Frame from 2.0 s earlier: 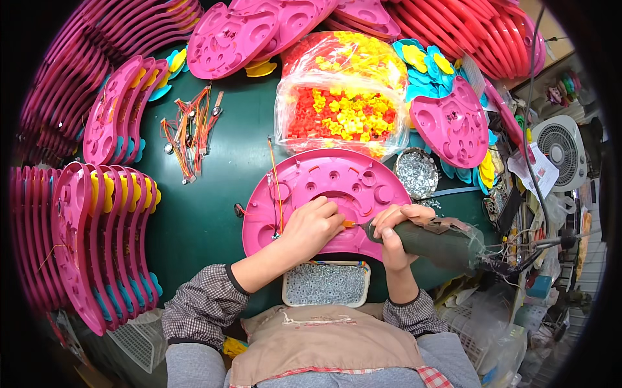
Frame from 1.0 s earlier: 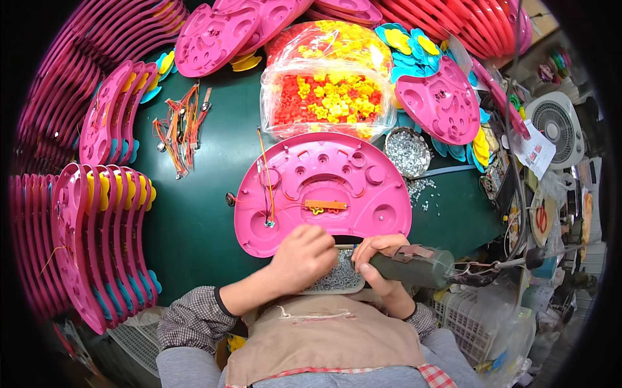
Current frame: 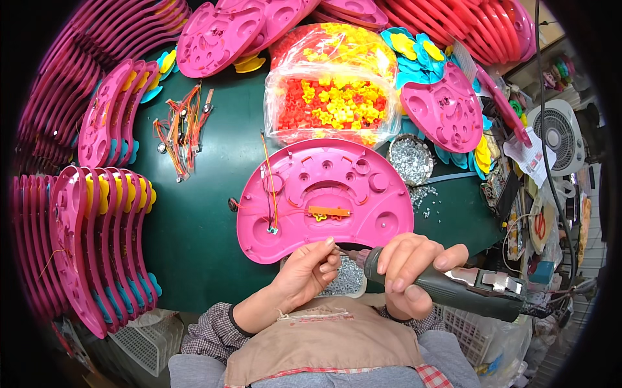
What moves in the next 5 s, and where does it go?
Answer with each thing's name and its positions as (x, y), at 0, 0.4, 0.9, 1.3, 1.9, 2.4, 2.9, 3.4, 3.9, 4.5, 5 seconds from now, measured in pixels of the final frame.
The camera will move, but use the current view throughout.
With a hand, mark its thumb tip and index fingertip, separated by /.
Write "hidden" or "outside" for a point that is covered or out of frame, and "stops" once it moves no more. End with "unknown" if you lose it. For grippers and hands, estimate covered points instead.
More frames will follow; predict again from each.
dark green electric screwdriver: (452, 286) (449, 268) (430, 234) (437, 241) (445, 256) (437, 237) (401, 220) (444, 246) (425, 237) (382, 184) (447, 237)
left hand: (327, 237)/(335, 251) (341, 276)/(334, 275) (312, 222)/(312, 217) (327, 234)/(332, 224) (329, 235)/(329, 229) (309, 208)/(310, 199) (310, 214)/(305, 213) (328, 248)/(329, 238) (321, 256)/(312, 243) (329, 259)/(323, 229) (227, 209)/(225, 200)
right hand: (395, 292)/(443, 260) (383, 253)/(423, 230) (369, 227)/(398, 197) (392, 239)/(421, 207) (389, 252)/(424, 222) (370, 223)/(401, 197) (343, 213)/(364, 190) (396, 251)/(425, 214) (347, 230)/(372, 196) (323, 200)/(335, 173) (397, 229)/(419, 203)

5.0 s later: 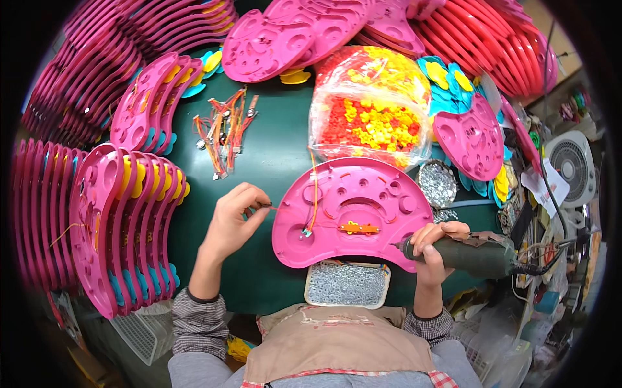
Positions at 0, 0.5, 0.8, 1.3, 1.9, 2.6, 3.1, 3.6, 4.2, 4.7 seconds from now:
dark green electric screwdriver: (466, 254) (461, 261) (502, 243) (502, 213) (508, 252) (508, 267) (485, 234) (476, 212) (458, 200) (490, 232)
small round wired component: (264, 205) (392, 184) (393, 187) (394, 192) (396, 198) stops
left hand: (266, 210)/(265, 202) (387, 189)/(398, 186) (387, 195)/(397, 190) (383, 197)/(392, 192) (403, 228)/(405, 220) (411, 230)/(433, 210) (426, 181)/(421, 177) (430, 161)/(423, 165) (387, 223)/(377, 215) (392, 224)/(387, 215)
right hand: (423, 244)/(445, 222) (422, 250)/(443, 233) (474, 221)/(497, 208) (472, 190)/(493, 179) (482, 238)/(504, 216) (477, 244)/(505, 223) (449, 207)/(473, 194) (441, 194)/(462, 178) (416, 186)/(431, 174) (458, 220)/(479, 198)

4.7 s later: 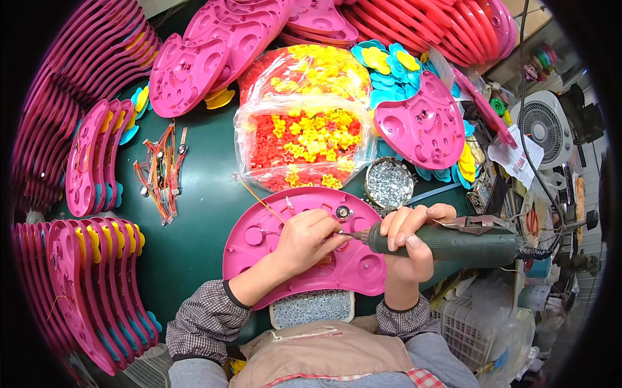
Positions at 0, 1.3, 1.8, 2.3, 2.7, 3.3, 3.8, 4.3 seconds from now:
dark green electric screwdriver: (452, 242) (420, 221) (408, 217) (419, 213) (403, 200) (478, 201) stops
left hand: (344, 238)/(336, 232) (339, 232)/(325, 216) (339, 230)/(329, 212) (339, 229)/(328, 211) (337, 225)/(331, 204) (209, 271)/(210, 279) (217, 295)/(219, 307) (218, 270)/(213, 277)
right hand: (410, 237)/(433, 206) (370, 209)/(395, 183) (355, 206)/(371, 183) (369, 200)/(393, 175) (352, 195)/(367, 171) (485, 219)/(519, 225) (266, 266)/(248, 261) (203, 301)/(197, 302)

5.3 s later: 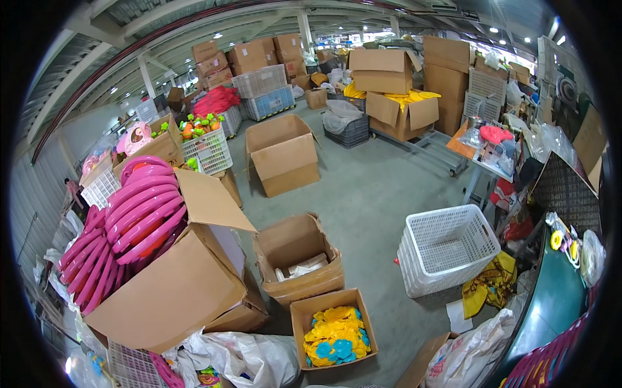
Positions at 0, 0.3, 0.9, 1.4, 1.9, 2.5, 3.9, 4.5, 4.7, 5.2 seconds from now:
left hand: outside outside outside outside outside/(365, 387) outside unknown

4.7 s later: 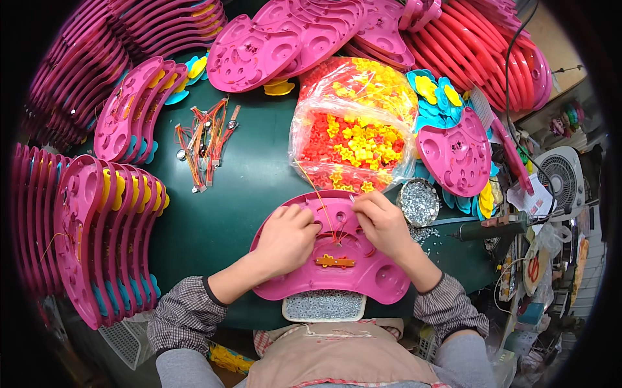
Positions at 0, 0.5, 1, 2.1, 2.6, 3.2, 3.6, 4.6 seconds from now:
pink plastic toy panel: (332, 243) (332, 245) (336, 246) (65, 245) (65, 238) stops
pink plastic toy panel: (458, 154) (458, 154) (458, 154) (458, 154) (429, 143) (286, 133) (276, 136) (276, 136)
yellow plastic flower: hidden hidden hidden hidden hidden (417, 136) (416, 171) (368, 252)
blue plastic flower: hidden hidden hidden hidden hidden hidden (390, 164) (395, 122)
left hand: (313, 235)/(321, 220) (315, 262)/(317, 254) (299, 295)/(299, 277) (100, 275)/(78, 279) (311, 139)/(333, 131) (275, 156)/(296, 159) (370, 183)/(365, 161) (396, 167)/(405, 143)
right hand: (358, 215)/(356, 210) (369, 235)/(371, 233) (367, 239)/(370, 236) (414, 215)/(417, 208) (424, 199)/(430, 198) (414, 143)/(419, 125) (409, 161)/(408, 155) (364, 252)/(367, 234)

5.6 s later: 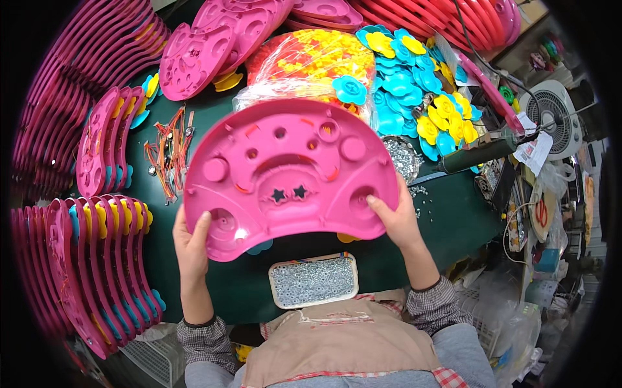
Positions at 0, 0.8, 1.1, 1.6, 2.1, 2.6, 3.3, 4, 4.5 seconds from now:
pink plastic toy panel: (289, 175) (289, 198) (289, 199) (311, 199) (310, 202) (311, 192) (314, 198) stops
left hand: (203, 213)/(198, 195) (224, 225)/(216, 208) (222, 224)/(215, 207) (243, 229)/(233, 208) (249, 231)/(238, 212) (248, 226)/(229, 201) (280, 130)/(283, 120) (309, 220)/(306, 206) (314, 223)/(309, 215)
right hand: (365, 201)/(373, 174) (358, 226)/(373, 192) (356, 225)/(370, 192) (381, 220)/(392, 189) (384, 220)/(392, 188) (379, 209)/(386, 177) (337, 127)/(338, 123) (328, 217)/(324, 201) (328, 217)/(331, 208)

